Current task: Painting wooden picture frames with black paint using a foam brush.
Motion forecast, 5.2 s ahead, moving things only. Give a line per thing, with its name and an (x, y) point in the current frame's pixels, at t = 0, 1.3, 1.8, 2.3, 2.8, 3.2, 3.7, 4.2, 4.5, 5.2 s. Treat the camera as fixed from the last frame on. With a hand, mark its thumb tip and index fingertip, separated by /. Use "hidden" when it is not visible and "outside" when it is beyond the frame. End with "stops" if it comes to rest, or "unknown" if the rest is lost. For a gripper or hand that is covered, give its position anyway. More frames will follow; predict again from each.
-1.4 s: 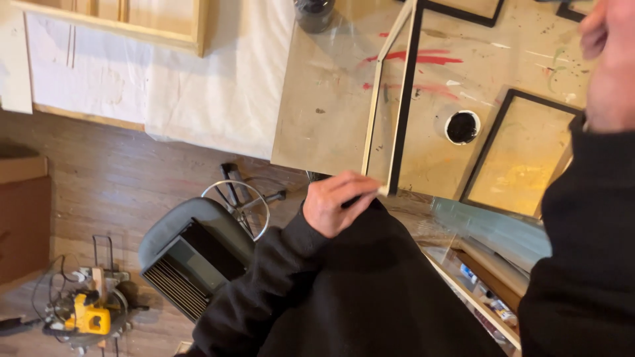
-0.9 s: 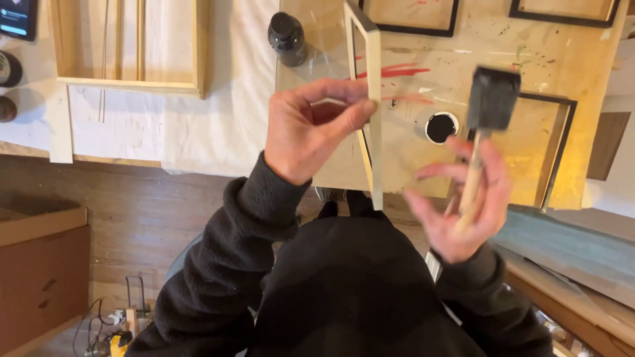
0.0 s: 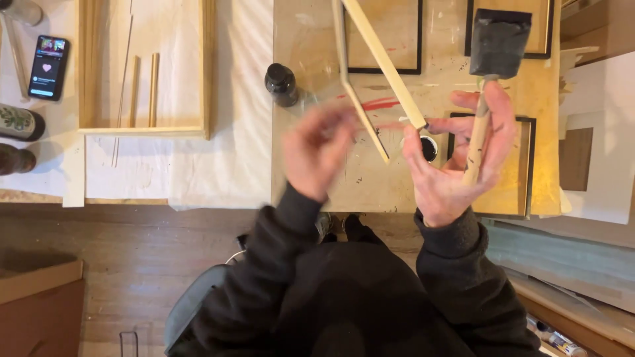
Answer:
light wooden picture frame, partly painted black: (370, 69) (347, 123) (351, 126) (359, 120) (360, 127) (355, 129) (357, 131) (359, 132) (360, 134) (360, 140)
black foam brush with wooden handle: (488, 89) (436, 139) (434, 140) (489, 124) (420, 149) (419, 147) (423, 150) (422, 157) (429, 112) (450, 141)
left hand: (352, 127)/(350, 105) (341, 205)/(341, 191) (345, 200)/(345, 186) (347, 203)/(348, 191) (345, 208)/(345, 196) (346, 209)/(345, 196) (346, 211)/(346, 199) (346, 214)/(347, 202) (348, 217)/(348, 205) (345, 220)/(346, 208)
right hand: (409, 129)/(492, 94) (435, 137)/(438, 137) (430, 137)/(433, 137) (503, 118)/(490, 128) (405, 162)/(400, 163) (405, 169)/(398, 169) (404, 167)/(396, 170) (406, 171)/(398, 171) (415, 134)/(405, 132) (431, 147)/(425, 144)

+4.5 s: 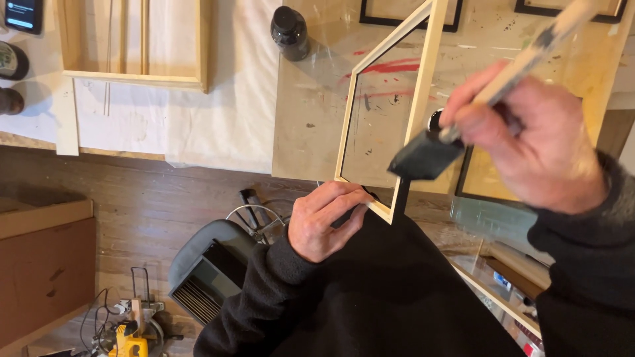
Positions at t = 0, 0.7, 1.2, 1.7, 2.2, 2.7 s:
light wooden picture frame, partly painted black: (387, 112) (386, 120) (384, 128) (385, 141) stops
black foam brush with wooden handle: (488, 97) (514, 140) (529, 48) outside (542, 56) (527, 98)
left hand: (364, 207)/(366, 196) (360, 211)/(364, 200) (359, 220)/(363, 211) (359, 232)/(364, 220) stops
right hand: (466, 126)/(450, 119) (488, 147)/(476, 139) (516, 52)/(506, 47) outside/(549, 7) (585, 14)/(556, 53) (494, 132)/(480, 122)

